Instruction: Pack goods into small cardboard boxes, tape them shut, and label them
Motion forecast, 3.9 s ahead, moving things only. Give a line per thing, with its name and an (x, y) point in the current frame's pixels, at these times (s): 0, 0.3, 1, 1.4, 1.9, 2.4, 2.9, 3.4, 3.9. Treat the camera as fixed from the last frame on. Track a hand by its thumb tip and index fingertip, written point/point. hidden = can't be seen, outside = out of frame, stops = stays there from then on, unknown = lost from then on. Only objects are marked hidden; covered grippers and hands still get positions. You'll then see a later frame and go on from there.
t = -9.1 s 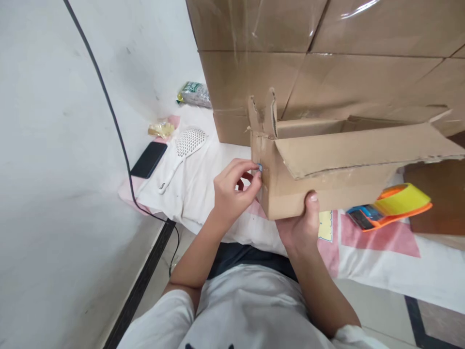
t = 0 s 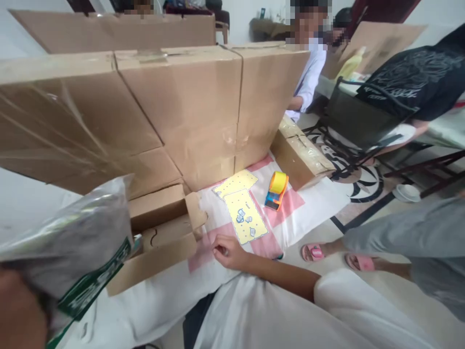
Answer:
small cardboard box with sticker: (156, 238) (156, 238) (156, 238) (156, 238) (149, 245) (147, 239) (148, 237) (149, 234) (155, 234)
clear and green snack bag: hidden (152, 233) (164, 222) (172, 233) (151, 238) (151, 238) hidden hidden hidden
right hand: (213, 252)/(213, 254) (214, 251)/(214, 252) (213, 249)/(213, 253) (214, 243)/(211, 242) (187, 228)/(174, 225) (180, 224)/(183, 187) (180, 215)/(174, 190) (181, 214)/(175, 210) (186, 247)/(174, 208)

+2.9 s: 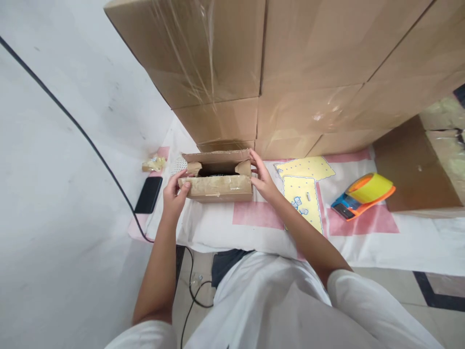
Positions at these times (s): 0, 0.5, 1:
left hand: (189, 182)/(187, 171) (195, 179)/(191, 166) (215, 197)/(210, 174)
right hand: (246, 175)/(247, 150) (248, 174)/(243, 169) (240, 205)/(241, 167)

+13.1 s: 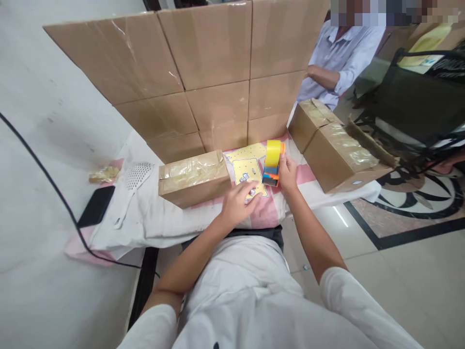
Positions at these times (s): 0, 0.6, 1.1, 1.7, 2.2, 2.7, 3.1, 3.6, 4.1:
orange and blue tape dispenser with yellow tape: (273, 162) (264, 183) (273, 172) (275, 167) (279, 154) (278, 176) (277, 193) (282, 161) (257, 164)
strip of clear tape: hidden hidden hidden (266, 188) (265, 188) (265, 203) (260, 204) (253, 206) (222, 196)
left hand: (254, 190)/(253, 181) (274, 184)/(261, 153) (268, 185)/(267, 188) (273, 190)/(269, 192) (269, 196)/(266, 201) (267, 201)/(264, 206) (270, 217)/(277, 224) (252, 206)/(258, 208) (227, 202)/(223, 181)
right hand: (282, 154)/(276, 164) (267, 169)/(259, 170) (274, 159)/(268, 161) (280, 150)/(274, 155) (287, 130)/(279, 142) unknown

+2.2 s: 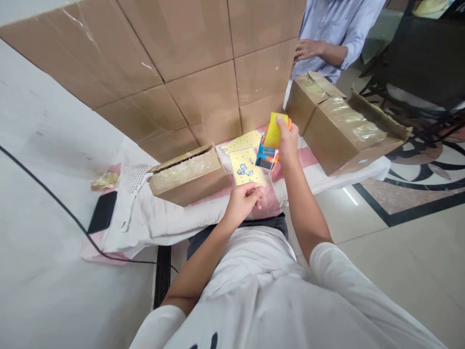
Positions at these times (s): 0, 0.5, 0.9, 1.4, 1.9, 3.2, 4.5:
orange and blue tape dispenser with yellow tape: (272, 141) (273, 164) (273, 183) (278, 147) (250, 153) (275, 150) (219, 140)
strip of clear tape: (262, 178) (263, 194) (258, 195) (252, 197) (217, 191) (213, 193) (198, 183)
left hand: (266, 186)/(264, 191) (264, 191)/(263, 196) (269, 207)/(277, 214) (250, 198)/(256, 199) (224, 196)/(217, 176) (220, 193)/(215, 182) (203, 194)/(191, 207)

